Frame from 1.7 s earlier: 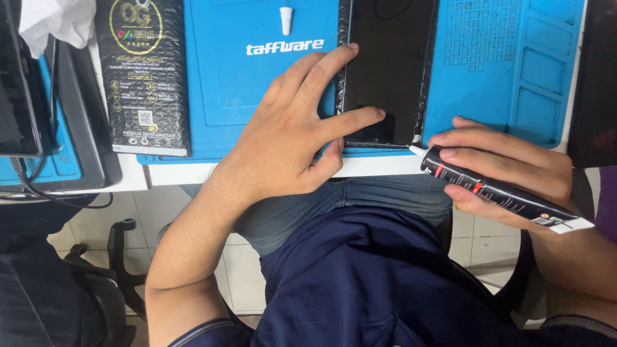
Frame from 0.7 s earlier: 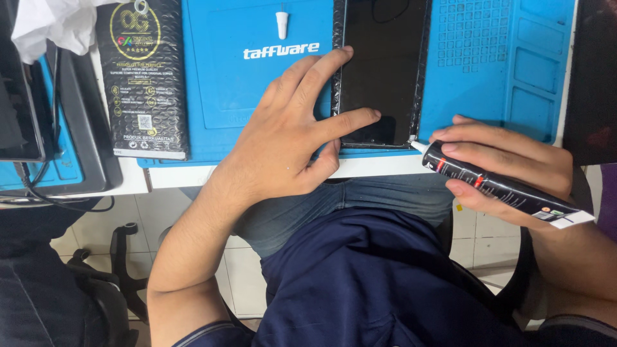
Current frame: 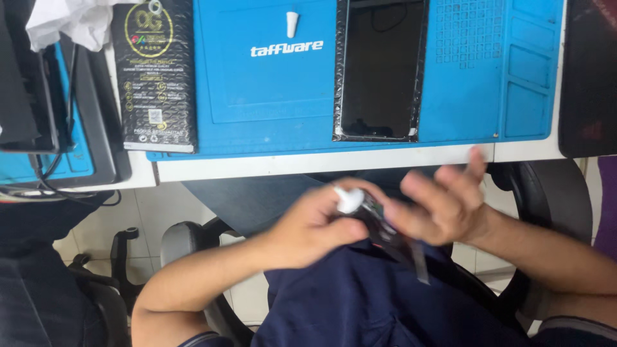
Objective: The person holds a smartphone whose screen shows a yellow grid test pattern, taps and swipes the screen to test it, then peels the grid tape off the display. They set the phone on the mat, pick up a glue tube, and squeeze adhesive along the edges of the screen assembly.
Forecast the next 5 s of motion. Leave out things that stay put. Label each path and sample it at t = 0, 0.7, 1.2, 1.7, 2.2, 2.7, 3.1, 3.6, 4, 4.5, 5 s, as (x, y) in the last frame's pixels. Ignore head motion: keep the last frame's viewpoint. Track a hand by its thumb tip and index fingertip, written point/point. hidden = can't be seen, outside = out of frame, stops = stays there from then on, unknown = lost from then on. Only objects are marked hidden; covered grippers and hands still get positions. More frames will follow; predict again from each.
black glue tube with white nozzle: (382, 229) (258, 161) stops
left hand: (359, 230)/(379, 197) (233, 144)/(265, 140) (234, 140)/(265, 140) (235, 140)/(266, 140) (239, 136)/(268, 141) stops
right hand: (383, 220)/(383, 200) (395, 201)/(404, 141) (394, 201)/(403, 141) (392, 202)/(401, 142) (392, 199)/(393, 142) (399, 199)/(407, 141) (386, 199)/(391, 143) (390, 198)/(396, 142) (397, 193)/(404, 140) (405, 190)/(413, 137) (388, 192)/(387, 140)

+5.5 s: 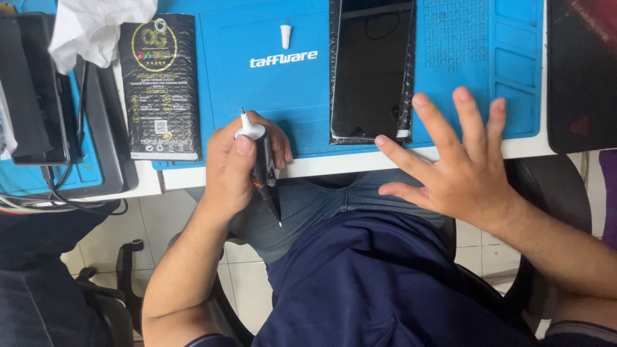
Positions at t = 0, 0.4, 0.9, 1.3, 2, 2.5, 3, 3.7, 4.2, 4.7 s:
black glue tube with white nozzle: (263, 167) (265, 164) (269, 154) (244, 146) (281, 158) (398, 205) (438, 165) (415, 175) stops
black smartphone: (372, 71) (372, 71) (372, 69) (372, 73) (399, 98) (391, 110) (393, 105) stops
plain black bubble-wrap pouch: (372, 73) (372, 73) (371, 72) (371, 76) (391, 106) (390, 99) stops
left hand: (244, 139)/(272, 147) (251, 132)/(277, 142) (253, 109)/(299, 94) (203, 97)/(268, 94) (236, 128)/(285, 125) (357, 195)/(392, 166) (323, 165)/(309, 86) (326, 164)/(323, 92) stops
right hand: (389, 193)/(386, 143) (397, 193)/(398, 142) (426, 21)/(339, 21) (412, 72)/(331, 18) (427, 140)/(398, 54) (385, 198)/(392, 96) (397, 175)/(407, 113) (380, 185)/(383, 134) (384, 186)/(389, 139) (385, 185)/(394, 141)

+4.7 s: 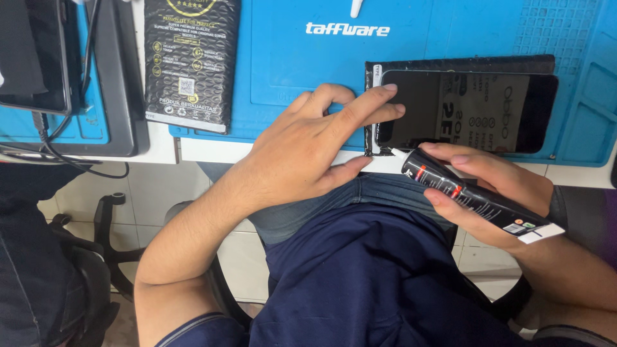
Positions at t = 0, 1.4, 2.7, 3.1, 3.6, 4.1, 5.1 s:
black glue tube with white nozzle: (474, 197) (491, 200) (501, 201) (501, 200) (504, 201) (514, 203) (515, 203)
right hand: (427, 197)/(456, 155) (446, 195)/(472, 159) (450, 190)/(481, 153) (452, 197)/(481, 158) (454, 194)/(484, 156) (463, 193)/(497, 158) (464, 195)/(499, 158)

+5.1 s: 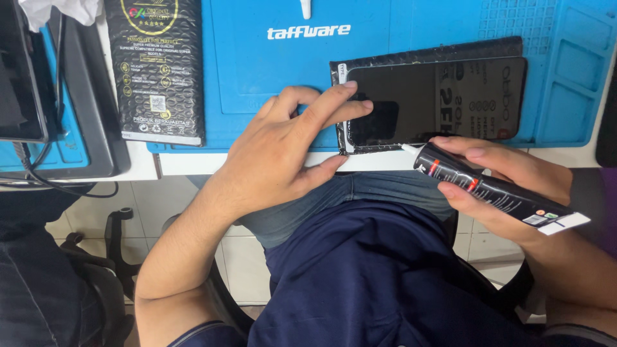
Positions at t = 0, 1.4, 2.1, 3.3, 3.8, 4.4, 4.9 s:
black glue tube with white nozzle: (495, 189) (531, 193) (513, 193) (382, 248) (290, 204) (281, 202) (279, 202)
left hand: (341, 164)/(353, 83) (340, 161)/(349, 82) (340, 162)/(349, 81) (377, 257)/(394, 223) (299, 220)/(303, 187) (284, 215)/(297, 187) (282, 215)/(296, 189)
right hand: (446, 185)/(474, 145) (482, 184)/(511, 147) (462, 183)/(492, 149) (380, 244)/(384, 252) (357, 196)/(360, 144) (393, 197)/(411, 141) (368, 200)/(370, 145)

